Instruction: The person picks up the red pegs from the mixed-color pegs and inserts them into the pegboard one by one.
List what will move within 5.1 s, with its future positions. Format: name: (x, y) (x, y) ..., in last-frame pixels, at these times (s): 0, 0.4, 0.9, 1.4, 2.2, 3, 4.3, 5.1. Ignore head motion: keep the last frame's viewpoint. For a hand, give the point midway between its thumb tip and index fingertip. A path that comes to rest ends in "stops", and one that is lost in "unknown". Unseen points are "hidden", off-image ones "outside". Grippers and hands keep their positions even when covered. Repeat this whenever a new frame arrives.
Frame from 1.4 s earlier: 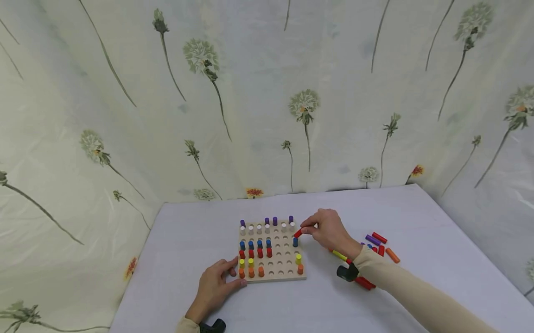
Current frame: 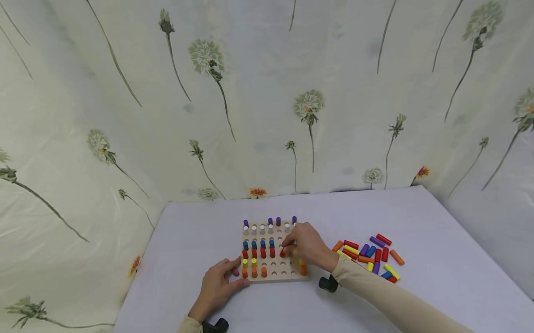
red wooden peg: (384, 240) (384, 240) (384, 240) (384, 240) hidden (383, 237) (353, 213) (308, 233)
right hand: (292, 245) (289, 248) (288, 248) (287, 248) (344, 217) (383, 231) (363, 211) (319, 228)

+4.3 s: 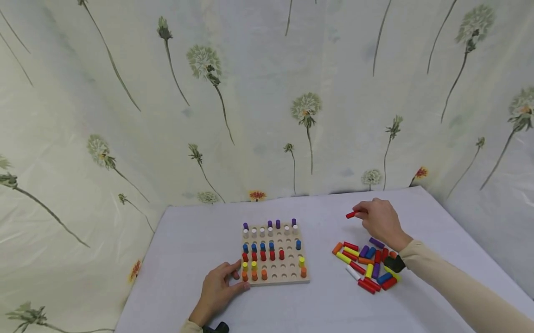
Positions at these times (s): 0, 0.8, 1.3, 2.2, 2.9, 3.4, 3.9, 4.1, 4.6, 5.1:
red wooden peg: (352, 215) (307, 235) (293, 251) stops
red wooden peg: (350, 246) (350, 246) (350, 246) (350, 246) (350, 246) (350, 246) (350, 245) (350, 245) (345, 238) (332, 222)
right hand: (362, 213) (318, 229) (302, 244) (298, 249) (297, 248) (332, 232) (351, 241) (351, 240) (347, 236) (342, 219)

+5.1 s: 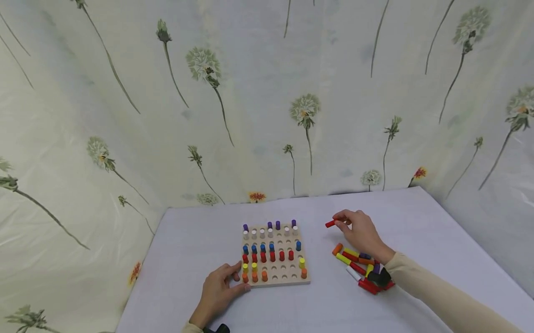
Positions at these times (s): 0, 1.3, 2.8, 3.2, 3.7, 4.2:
red wooden peg: (331, 223) (301, 254) stops
red wooden peg: (350, 256) hidden hidden (349, 256) (346, 254) (338, 245)
right hand: (342, 220) (309, 247) (335, 243) (350, 253) (352, 255) (340, 244)

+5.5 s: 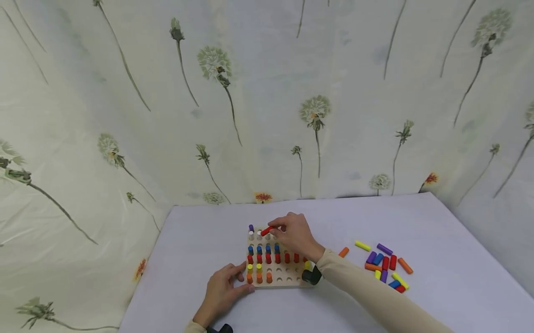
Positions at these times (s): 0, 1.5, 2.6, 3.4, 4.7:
red wooden peg: (267, 230) (253, 242) stops
red wooden peg: (365, 274) (365, 274) (365, 274) (365, 274) (345, 249)
right hand: (279, 227) (261, 236) (283, 231) (364, 262) (345, 241)

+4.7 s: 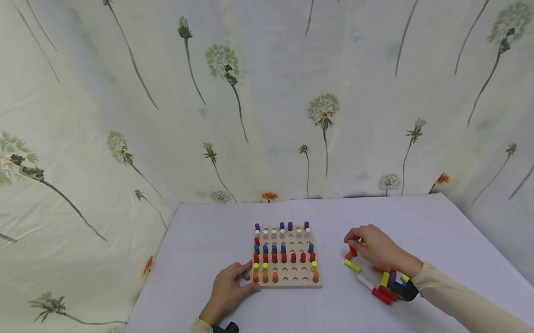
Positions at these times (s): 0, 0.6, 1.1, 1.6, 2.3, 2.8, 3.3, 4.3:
red wooden peg: (353, 250) (303, 231) (282, 233) (269, 239) stops
right hand: (353, 242) (315, 227) (293, 227) (280, 232) (277, 235) (273, 237) (285, 232) (396, 254)

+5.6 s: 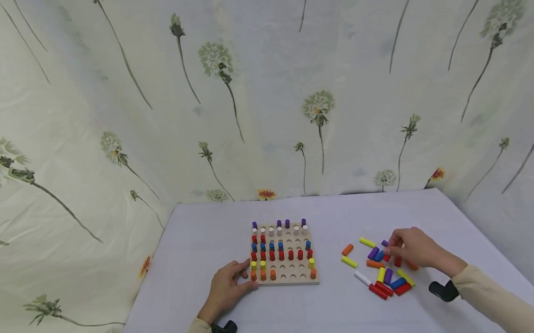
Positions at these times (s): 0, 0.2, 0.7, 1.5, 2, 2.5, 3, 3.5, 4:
red wooden peg: (388, 255) (380, 242) (342, 226) (286, 228) (274, 237) stops
right hand: (392, 247) (387, 235) (352, 220) (297, 222) (284, 230) (282, 232) stops

